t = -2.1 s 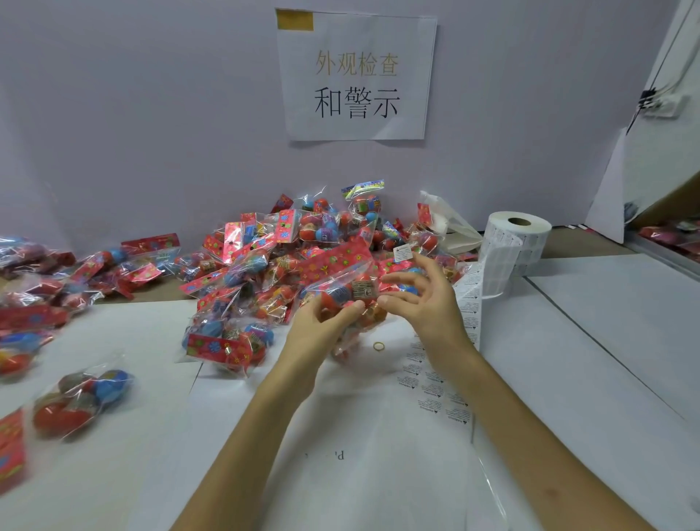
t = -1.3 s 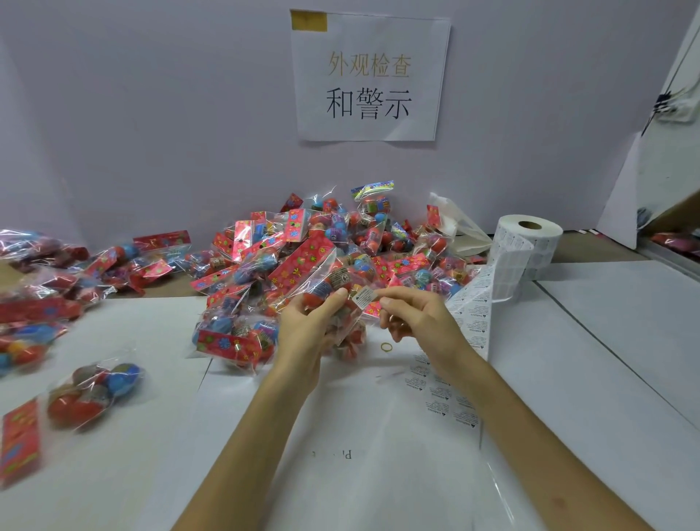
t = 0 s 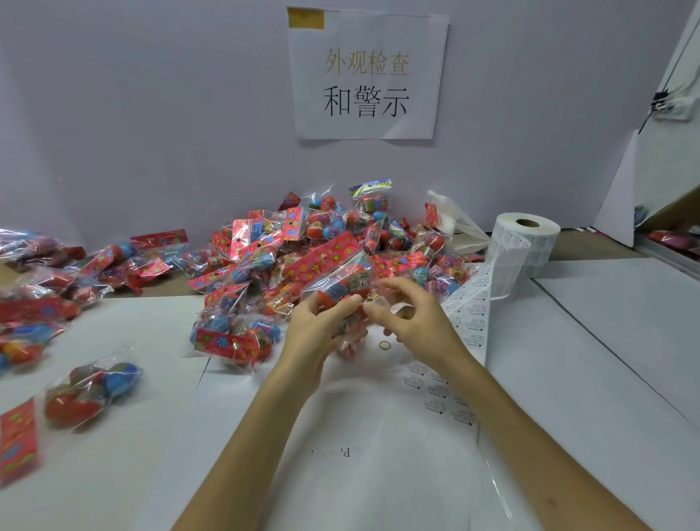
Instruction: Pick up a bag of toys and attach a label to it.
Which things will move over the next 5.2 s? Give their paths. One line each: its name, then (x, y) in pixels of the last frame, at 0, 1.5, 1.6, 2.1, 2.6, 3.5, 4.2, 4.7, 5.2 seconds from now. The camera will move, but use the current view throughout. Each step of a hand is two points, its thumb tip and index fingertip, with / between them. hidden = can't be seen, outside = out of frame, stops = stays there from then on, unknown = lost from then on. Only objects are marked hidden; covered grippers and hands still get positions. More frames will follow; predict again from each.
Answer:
clear bag of toy eggs with red header: (337, 282) (340, 282) (339, 280) (340, 280) (345, 277) (368, 296) (364, 311) (387, 302) hidden
small white label: (370, 299) (371, 300) (369, 302) (366, 311) (371, 305) (386, 334) (385, 340) (385, 345) hidden
left hand: (360, 300)/(355, 296) (373, 301)/(358, 287) (364, 296)/(356, 285) (357, 305)/(347, 288) (378, 300)/(356, 284) (381, 327)/(370, 299) (359, 304)/(366, 312) (339, 285)/(344, 283) (344, 287)/(355, 286)
right hand: (366, 302)/(372, 282) (370, 298)/(369, 294) (367, 306)/(366, 292) (367, 303)/(366, 302) (376, 298)/(374, 299) (382, 284)/(376, 290) (373, 300)/(372, 306) (400, 286)/(399, 285) (574, 245)/(567, 243)

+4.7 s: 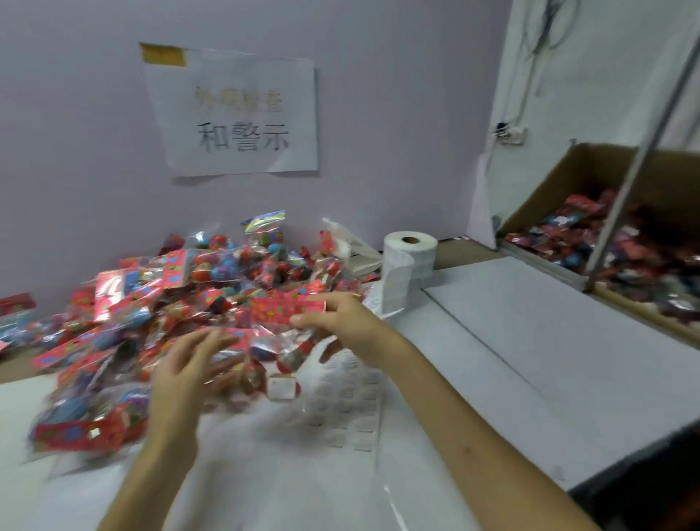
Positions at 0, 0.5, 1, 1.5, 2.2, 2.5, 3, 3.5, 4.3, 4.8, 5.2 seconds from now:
clear bag of toy eggs with red header: (336, 303) (336, 303) hidden hidden (330, 287) (283, 321) (263, 345) (266, 363) (248, 368) (221, 360) (221, 376)
white label strip on a roll: (355, 378) (355, 378) (355, 378) (355, 378) (355, 378) (355, 378) (355, 378) (355, 378) (355, 378) (355, 378) (374, 351)
left hand: (223, 334)/(231, 329) (229, 334)/(243, 330) (233, 348)/(244, 345) (239, 353)/(252, 349) (250, 342)/(259, 345) (253, 335)/(263, 334) (276, 363)/(265, 343) (276, 347)/(274, 344) (246, 349)/(255, 357) (227, 330)/(234, 352) (222, 355)/(193, 330)
right hand: (290, 323)/(290, 321) (442, 258)/(437, 257) (300, 305)/(298, 278) (312, 319)/(309, 316) (344, 291)/(336, 275) (310, 324)/(291, 299) (282, 330)/(275, 332) (282, 341)/(283, 341) (265, 350)/(268, 357) (291, 323)/(288, 323) (371, 304)/(399, 276)

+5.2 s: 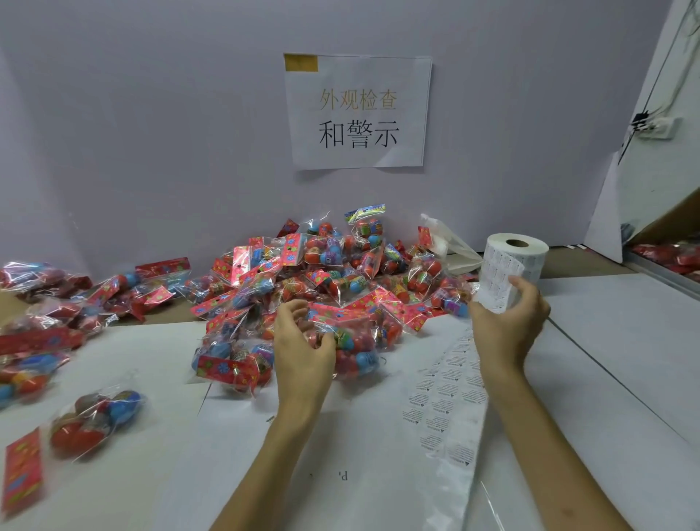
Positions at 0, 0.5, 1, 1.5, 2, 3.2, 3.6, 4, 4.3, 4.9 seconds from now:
clear bag of toy eggs with red header: (345, 343) (354, 377) stops
small white label: hidden hidden hidden hidden hidden (419, 291) (375, 323) stops
white label strip on a roll: (470, 350) (410, 345) (422, 323) (400, 316) (386, 312) (412, 339) (469, 338) stops
left hand: (331, 328)/(311, 302) (370, 330)/(370, 329) (399, 346)/(374, 300) (372, 348)/(363, 303) (368, 344)/(359, 303) (384, 355)/(396, 357) (357, 320)/(360, 311) (366, 330)/(366, 332) (358, 324)/(364, 319) (370, 330)/(372, 332)
right hand: (473, 303)/(507, 279) (400, 324)/(399, 335) (442, 292)/(433, 290) (432, 290)/(435, 284) (364, 341)/(374, 331) (412, 293)/(421, 288) (393, 334)/(380, 291) (372, 340)/(366, 306) (376, 324)/(379, 327) (374, 329)/(374, 312)

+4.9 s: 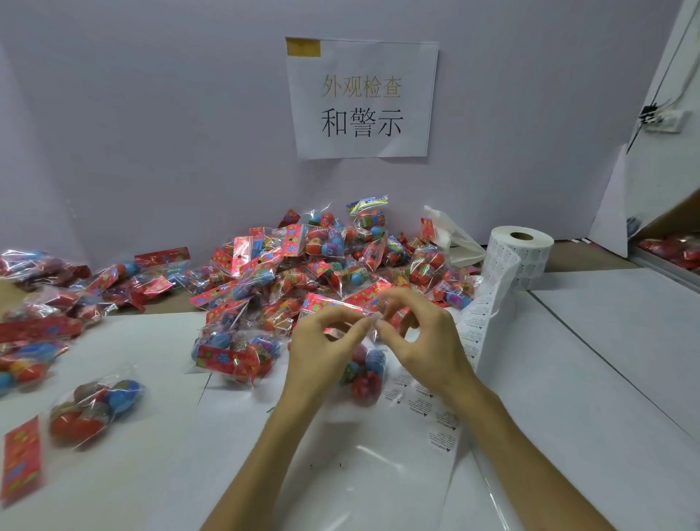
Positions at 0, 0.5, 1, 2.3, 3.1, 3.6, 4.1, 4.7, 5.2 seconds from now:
clear bag of toy eggs with red header: (360, 370) (360, 370) (360, 370) (363, 302) (340, 314) (317, 309) (313, 311) (321, 309) (333, 312)
small white label: (374, 315) (378, 307) (379, 296) (408, 274) (395, 278) (360, 313) (356, 315) (363, 314) (372, 325)
left hand: (373, 321)/(374, 324) (370, 319)/(377, 303) (334, 311)/(333, 282) (331, 302)/(327, 290) (353, 314)/(355, 322) (335, 304)/(345, 311) (333, 304)/(336, 315) (335, 303)/(345, 310) (346, 305)/(360, 315)
right hand: (376, 321)/(376, 303) (382, 307)/(382, 304) (374, 323)/(380, 307) (383, 315)/(404, 283) (382, 313)/(394, 288) (379, 311)/(363, 320) (370, 330)/(362, 321) (368, 321)/(374, 302) (378, 309)/(374, 317)

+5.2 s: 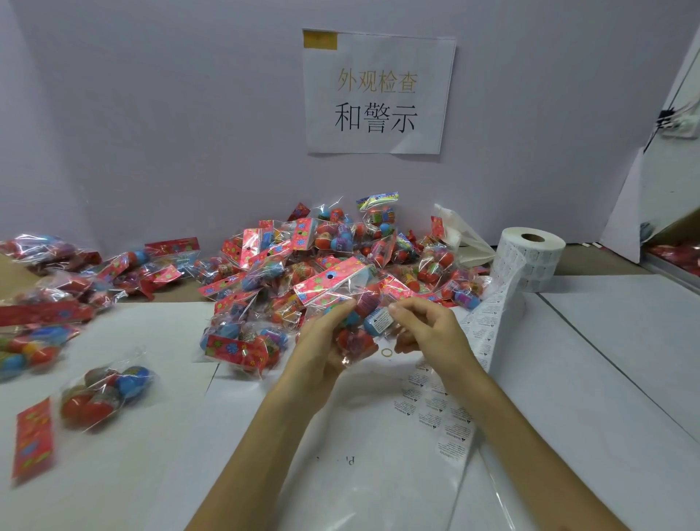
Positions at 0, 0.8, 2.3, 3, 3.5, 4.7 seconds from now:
clear bag of toy eggs with red header: (346, 305) (354, 304) (348, 299) (347, 300) (355, 303) (370, 287)
small white label: (382, 321) (382, 319) (373, 322) (375, 319) (378, 331) (363, 314)
left hand: (356, 300)/(369, 310) (378, 323)/(358, 303) (368, 313)/(351, 301) (366, 311)/(351, 303) (373, 318)/(356, 303) (366, 314)/(331, 297)
right hand: (388, 305)/(384, 313) (387, 306)/(384, 310) (376, 315)/(374, 319) (374, 322)/(374, 320) (383, 313)/(383, 327) (369, 321)/(382, 328)

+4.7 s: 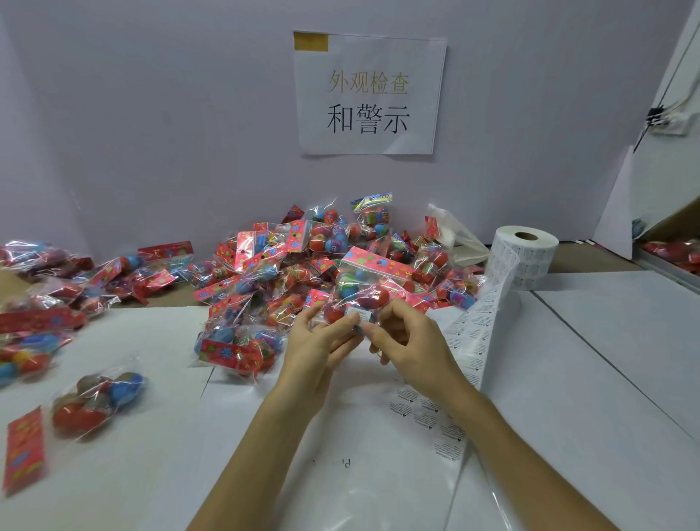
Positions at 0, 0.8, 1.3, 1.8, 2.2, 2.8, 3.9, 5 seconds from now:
clear bag of toy eggs with red header: (364, 288) (365, 312) (373, 315) (371, 335) (372, 365) (403, 323) hidden hidden
small white label: (358, 315) (328, 320) (333, 308) (342, 309) (369, 300) (409, 286) hidden hidden
white label strip on a roll: (470, 333) (470, 333) (470, 333) (470, 333) (470, 333) (470, 333) (411, 331) (483, 332)
left hand: (360, 315)/(325, 299) (329, 299)/(314, 294) (345, 303)/(330, 294) (351, 306)/(342, 298) (368, 317)/(356, 307) (324, 305)/(327, 299) (329, 308)/(337, 302) (447, 430)/(467, 414)
right hand: (363, 323)/(376, 330) (371, 341)/(373, 333) (379, 310)/(379, 332) (392, 310)/(385, 303) (381, 309)/(375, 322) (426, 296)/(423, 301) (398, 283)/(392, 276) (381, 318)/(395, 322)

